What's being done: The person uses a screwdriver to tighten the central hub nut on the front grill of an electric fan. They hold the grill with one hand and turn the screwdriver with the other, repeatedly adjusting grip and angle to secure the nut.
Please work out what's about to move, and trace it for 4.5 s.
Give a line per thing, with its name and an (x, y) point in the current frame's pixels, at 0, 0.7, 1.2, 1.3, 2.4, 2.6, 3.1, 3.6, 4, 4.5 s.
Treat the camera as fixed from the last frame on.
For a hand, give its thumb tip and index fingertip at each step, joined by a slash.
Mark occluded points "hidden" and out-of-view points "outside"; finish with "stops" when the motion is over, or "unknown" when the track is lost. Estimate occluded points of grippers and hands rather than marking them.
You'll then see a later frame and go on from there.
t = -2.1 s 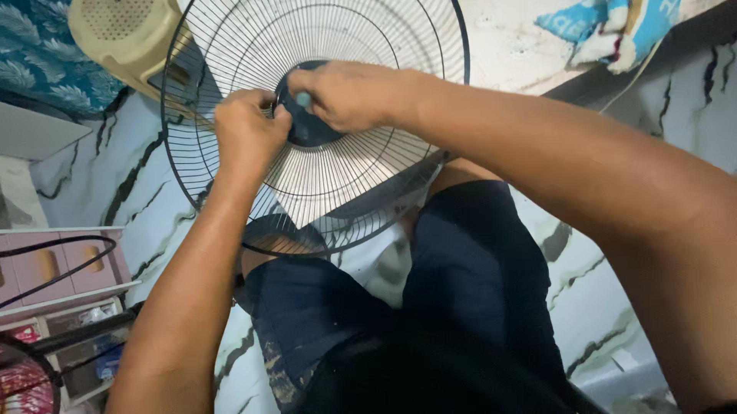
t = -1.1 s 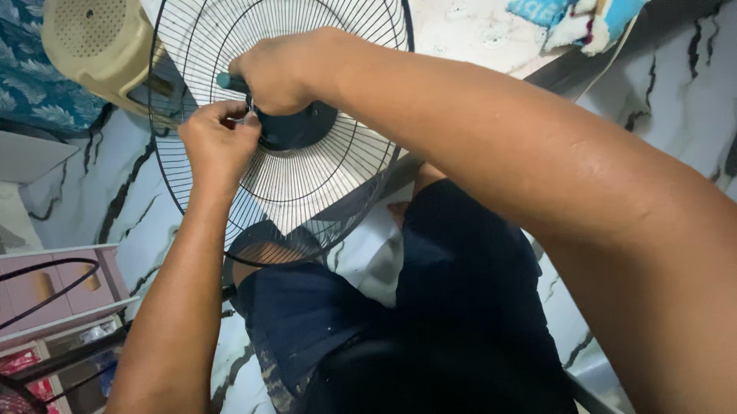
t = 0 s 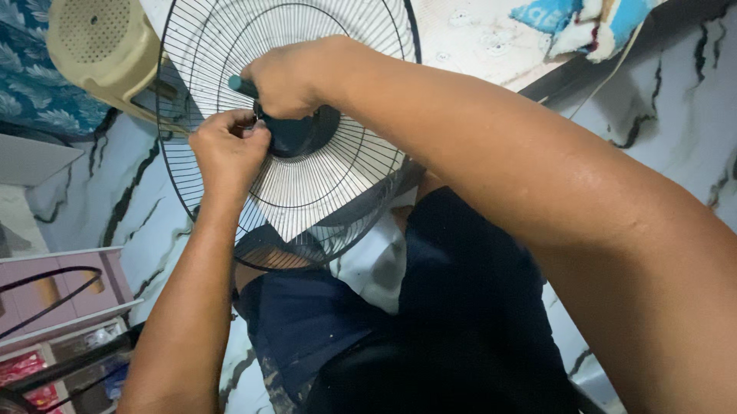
round black wire fan grill: (294, 122) (299, 122) (316, 125) stops
dark green-handled screwdriver: (245, 87) (254, 86) (278, 98) (277, 96) (296, 101) (301, 95) (285, 73) (314, 69) stops
left hand: (260, 125)/(250, 114) (264, 125)/(252, 115) (276, 133)/(267, 125) (277, 133)/(269, 125) (286, 137)/(276, 127) (285, 138)/(279, 130) (293, 134)/(283, 128) (290, 136)/(282, 128) (291, 136)/(281, 127) (285, 131)/(280, 124)
right hand: (287, 102)/(264, 90) (282, 103)/(268, 87) (289, 114)/(288, 106) (289, 115)/(288, 106) (306, 124)/(298, 118) (301, 121)/(299, 117) (272, 88)/(283, 92) (302, 71)/(303, 80) (303, 75)/(307, 83) (300, 82)/(306, 88)

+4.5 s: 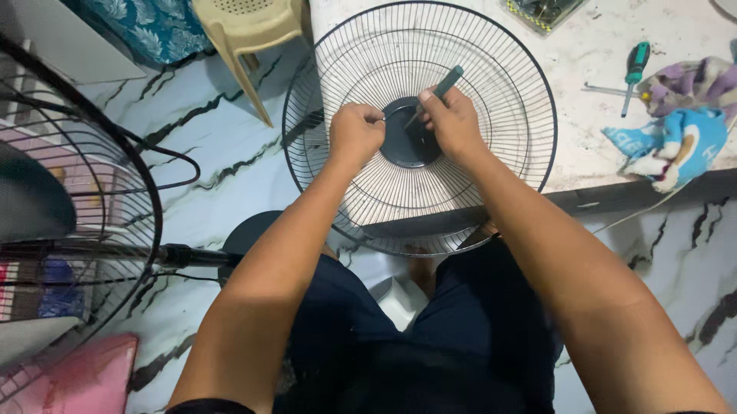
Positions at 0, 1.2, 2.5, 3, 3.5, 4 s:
dark green-handled screwdriver: (436, 94) (416, 86) (442, 109) (426, 82) (442, 108) (440, 89)
right hand: (424, 94)/(421, 100) (414, 87)/(417, 79) (429, 117)/(427, 111) (418, 83)/(418, 85) (432, 112)/(434, 112) (429, 93)/(430, 91)

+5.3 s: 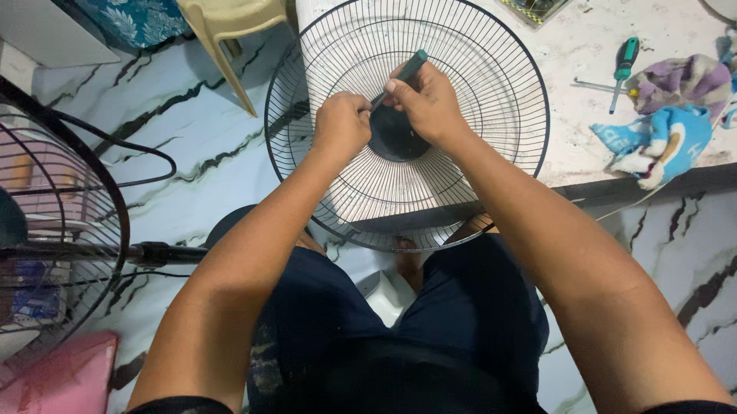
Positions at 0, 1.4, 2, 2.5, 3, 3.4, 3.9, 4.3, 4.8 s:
dark green-handled screwdriver: (400, 78) (400, 80) (382, 78) (370, 66) (369, 90) (365, 86) (366, 97) (372, 98) (372, 95)
right hand: (390, 82)/(393, 79) (389, 84)/(393, 84) (363, 92)/(385, 88) (359, 76)/(358, 45) (353, 68)/(369, 59) (349, 60)/(370, 55) (352, 56)/(367, 50) (360, 77)/(380, 60) (367, 76)/(381, 59)

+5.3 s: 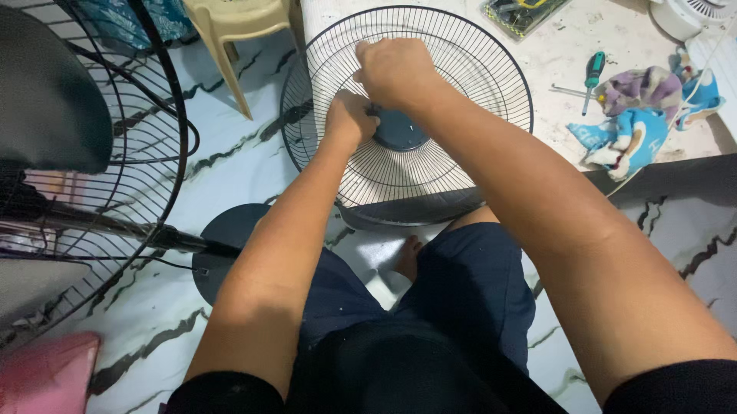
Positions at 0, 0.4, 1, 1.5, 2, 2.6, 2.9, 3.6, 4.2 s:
dark green-handled screwdriver: hidden hidden hidden (403, 97) (407, 102) (427, 119) (421, 126) (418, 120) (427, 131)
left hand: (375, 121)/(373, 110) (375, 121)/(374, 109) (375, 119)/(370, 114) (377, 114)/(374, 99) (376, 114)/(374, 100) (389, 128)/(381, 121) (407, 134)/(387, 134) (411, 146)/(392, 126) (422, 148)/(405, 113)
right hand: (359, 83)/(372, 64) (359, 82)/(370, 62) (373, 87)/(374, 66) (408, 103)/(416, 91) (423, 106)/(424, 95) (434, 129)/(439, 122) (424, 141)/(428, 136) (414, 146)/(427, 141) (422, 151)/(436, 143)

